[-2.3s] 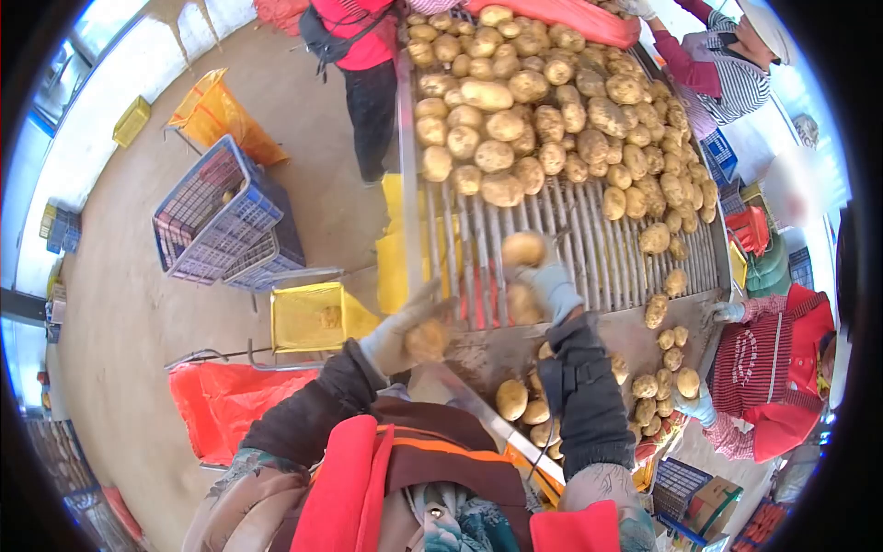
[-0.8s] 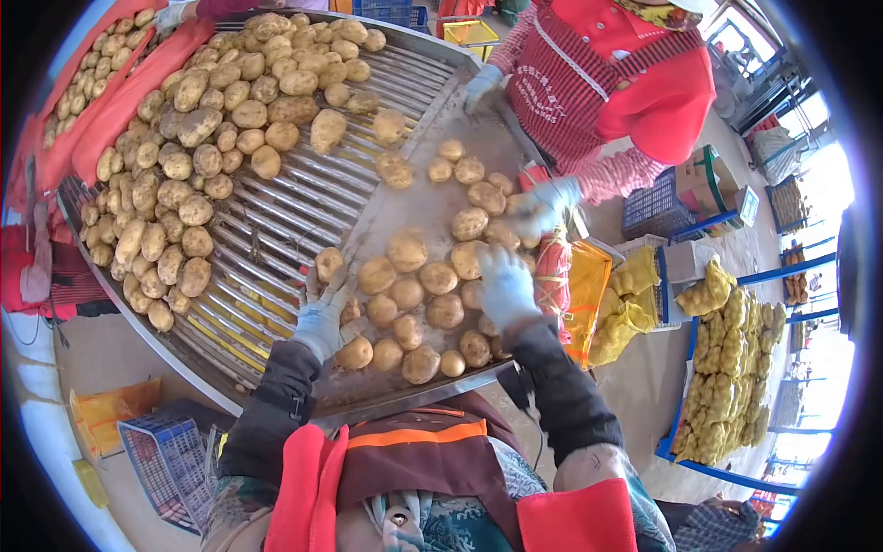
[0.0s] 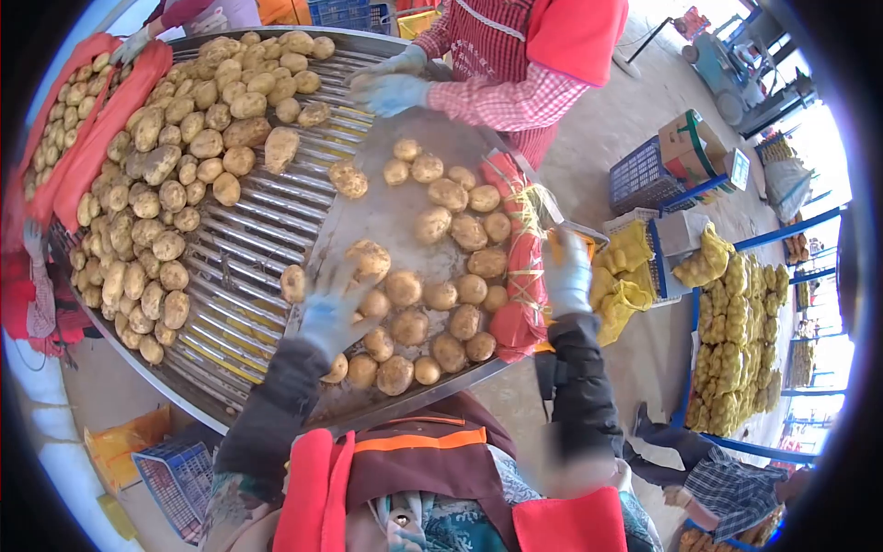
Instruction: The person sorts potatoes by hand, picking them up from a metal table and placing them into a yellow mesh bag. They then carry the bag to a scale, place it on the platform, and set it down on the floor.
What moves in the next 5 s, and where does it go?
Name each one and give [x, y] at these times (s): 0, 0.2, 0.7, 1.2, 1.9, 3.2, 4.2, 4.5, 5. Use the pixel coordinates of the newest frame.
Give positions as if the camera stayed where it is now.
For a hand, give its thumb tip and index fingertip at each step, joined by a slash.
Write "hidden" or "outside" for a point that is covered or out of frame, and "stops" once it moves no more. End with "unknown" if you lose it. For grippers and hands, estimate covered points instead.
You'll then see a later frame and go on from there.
large oval potato: [367, 261] [363, 257] [331, 287] [277, 316] [250, 430] hidden hidden hidden hidden
round potato: hidden hidden hidden hidden [294, 374] [312, 378] [312, 378] [295, 388] [281, 447]
left hand: [373, 318]/[365, 275] [374, 308]/[369, 262] [320, 301]/[317, 279] [242, 298]/[266, 285] [211, 428]/[233, 411] [172, 493]/[159, 480] [271, 357]/[252, 330] [296, 389]/[282, 364] [252, 417]/[288, 396]
right hand: [538, 251]/[556, 226] [423, 258]/[428, 219] [354, 247]/[359, 231] [335, 194]/[347, 174] [269, 364]/[260, 343] [335, 415]/[319, 379] [266, 319]/[262, 301] [313, 401]/[289, 372] [291, 423]/[283, 380]

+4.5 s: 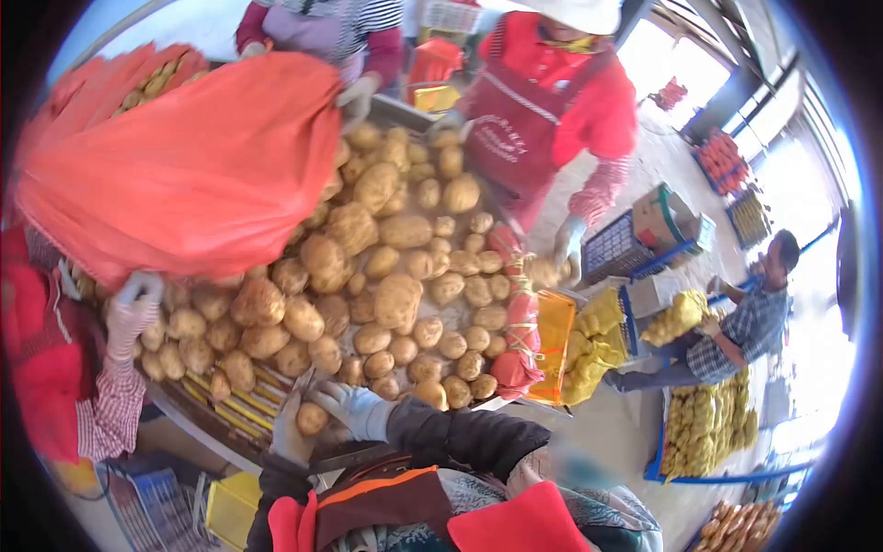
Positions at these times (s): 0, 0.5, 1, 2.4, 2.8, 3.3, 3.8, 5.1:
round potato: [312, 417] [302, 470] [287, 475] [224, 525] hidden hidden hidden hidden
oval potato: hidden [301, 429] [271, 435] hidden hidden hidden hidden hidden
large smooth potato: hidden hidden hidden [304, 375] [238, 498] [224, 545] hidden hidden
left hand: [313, 418]/[302, 393] [279, 436]/[313, 421] [247, 446]/[284, 429] [204, 517]/[194, 504] [207, 497]/[227, 477] [202, 546]/[208, 527] [289, 368]/[272, 338] [281, 427]/[300, 403]
right hand: [334, 428]/[314, 398] [321, 443]/[317, 402] [343, 418]/[350, 381] [285, 383]/[298, 347] [255, 362]/[246, 336] [206, 440]/[188, 411] [318, 368]/[316, 354] [289, 385]/[279, 377]

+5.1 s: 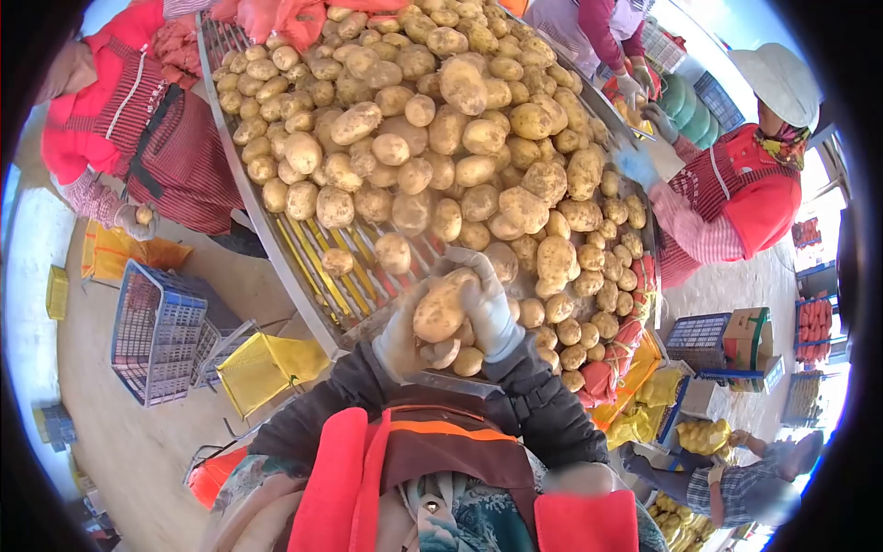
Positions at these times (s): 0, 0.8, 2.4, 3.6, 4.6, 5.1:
long potato: [443, 306] [240, 374] hidden hidden hidden hidden
round potato: hidden hidden [250, 383] [111, 359] hidden hidden
oblong potato: hidden hidden hidden hidden [457, 343] [465, 297]
left hand: [429, 311]/[456, 298] [239, 363]/[244, 346] [200, 371]/[236, 340] [125, 376]/[129, 354] [497, 295]/[499, 284] [443, 263]/[486, 276]
right hand: [463, 276]/[450, 264] [405, 253]/[416, 232] [275, 376]/[274, 345] [388, 291]/[394, 264] [510, 296]/[528, 274] [553, 246]/[564, 231]

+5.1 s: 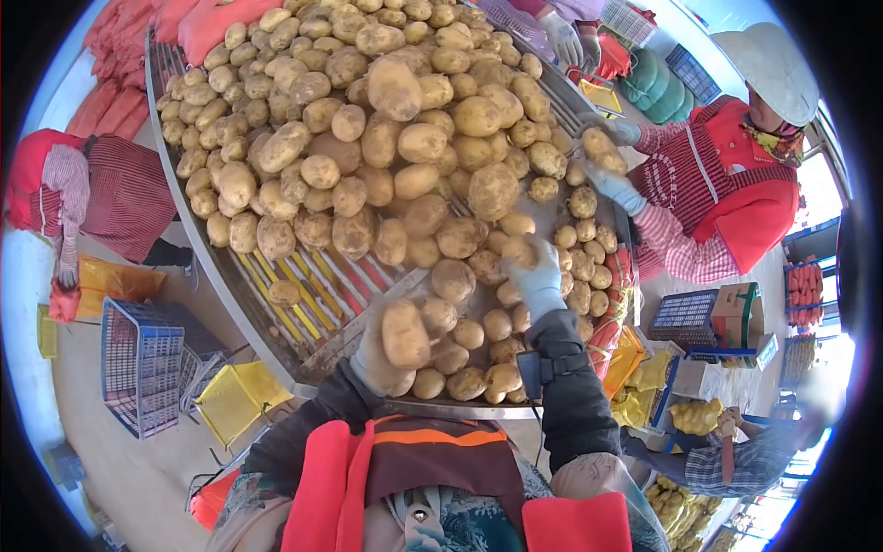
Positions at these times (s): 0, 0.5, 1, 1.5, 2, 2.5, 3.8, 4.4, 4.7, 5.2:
oblong potato: [404, 334] [249, 411] hidden hidden hidden hidden hidden hidden hidden hidden
long potato: [519, 255] [270, 384] hidden hidden hidden hidden hidden hidden hidden hidden
round potato: hidden hidden [395, 372] [374, 350] [335, 380] [229, 406] hidden hidden hidden hidden
brown potato: [453, 280] [453, 280] [450, 281] [446, 286] [353, 329] hidden hidden hidden hidden hidden
muddy oval potato: [461, 236] [461, 236] [461, 236] [461, 236] [427, 218] [420, 277] hidden hidden hidden hidden
muddy round potato: hidden hidden hidden hidden hidden hidden [395, 369] [404, 350] [355, 397] [258, 444]
very large muddy potato: hidden hidden hidden hidden hidden hidden [507, 220] [422, 294] [380, 349] [249, 404]
left hand: [377, 299]/[426, 308] [222, 383]/[253, 365] [248, 382]/[238, 359] [350, 313]/[377, 314] [309, 333]/[350, 331] [208, 392]/[216, 389] [399, 334]/[395, 296] [393, 310]/[423, 296] [343, 353]/[390, 349] [227, 417]/[263, 414]
right hand: [509, 258]/[522, 238] [365, 355]/[356, 333] [404, 316]/[432, 301] [446, 290]/[448, 263] [412, 235]/[429, 205] [425, 271]/[399, 257] [471, 269]/[483, 231] [456, 274]/[439, 270] [650, 306]/[597, 288] [289, 338]/[287, 361]

